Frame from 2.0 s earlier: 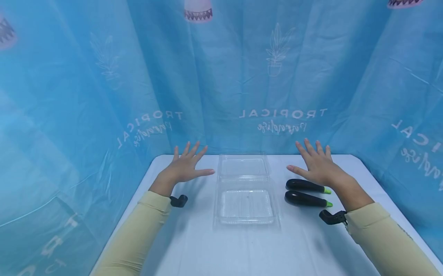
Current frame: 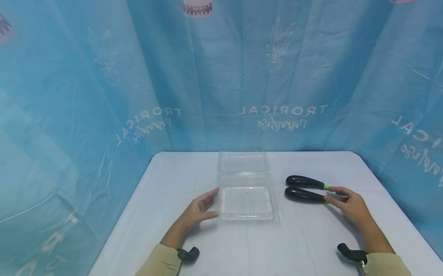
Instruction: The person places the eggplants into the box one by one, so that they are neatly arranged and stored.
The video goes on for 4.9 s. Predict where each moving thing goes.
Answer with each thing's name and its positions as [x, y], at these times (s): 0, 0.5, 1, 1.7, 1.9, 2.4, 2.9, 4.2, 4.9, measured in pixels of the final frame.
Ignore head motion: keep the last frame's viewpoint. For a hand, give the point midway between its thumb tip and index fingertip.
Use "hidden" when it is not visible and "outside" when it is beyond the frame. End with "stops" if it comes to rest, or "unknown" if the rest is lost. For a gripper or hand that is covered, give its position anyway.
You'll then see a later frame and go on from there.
dark eggplant with green stem: [306, 195] [306, 197] [306, 197] [309, 195] [309, 188] [291, 181] [259, 185] [241, 189] [241, 188]
right hand: [321, 192] [315, 196] [314, 200] [319, 196] [320, 191] [303, 183] [270, 184] [245, 185] [247, 185]

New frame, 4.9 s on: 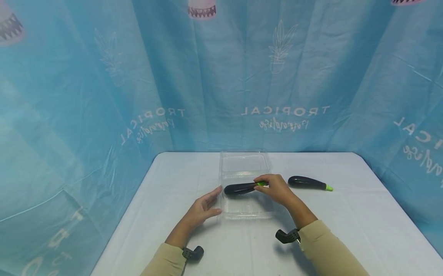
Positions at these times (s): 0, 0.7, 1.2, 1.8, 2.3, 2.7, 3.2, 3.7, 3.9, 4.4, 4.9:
dark eggplant with green stem: [244, 188] [244, 188] [249, 197] [253, 201] stops
right hand: [249, 185] [250, 184] [250, 183] [257, 177] [283, 169] [300, 166] [315, 170] [310, 179] [309, 181] stops

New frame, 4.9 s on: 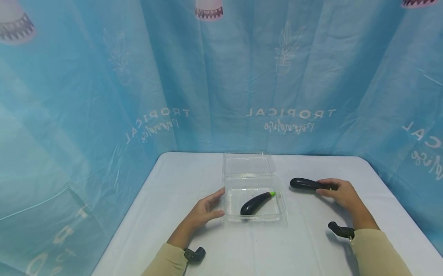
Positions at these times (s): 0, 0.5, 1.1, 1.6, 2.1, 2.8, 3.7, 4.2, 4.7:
dark eggplant with green stem: [311, 185] [298, 177] [266, 182] [259, 185] [255, 187] [252, 191] stops
right hand: [311, 186] [298, 178] [268, 181] [259, 183] [255, 186] [252, 189] [253, 188] [258, 183] [278, 177]

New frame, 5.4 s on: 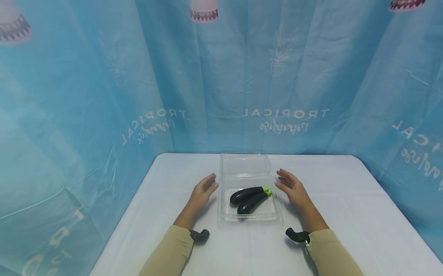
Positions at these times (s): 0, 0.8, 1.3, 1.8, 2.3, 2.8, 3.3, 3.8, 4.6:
clear plastic clamshell box: [246, 187] [246, 186] [247, 184] [247, 179] [247, 180] [248, 186] [248, 191] [249, 197] [248, 198]
left hand: [212, 178] [216, 175] [216, 175] [214, 173] [215, 174] [216, 175] [215, 177] [212, 177] [214, 192]
right hand: [272, 176] [269, 175] [269, 175] [271, 174] [271, 173] [270, 175] [274, 176] [276, 179] [273, 190]

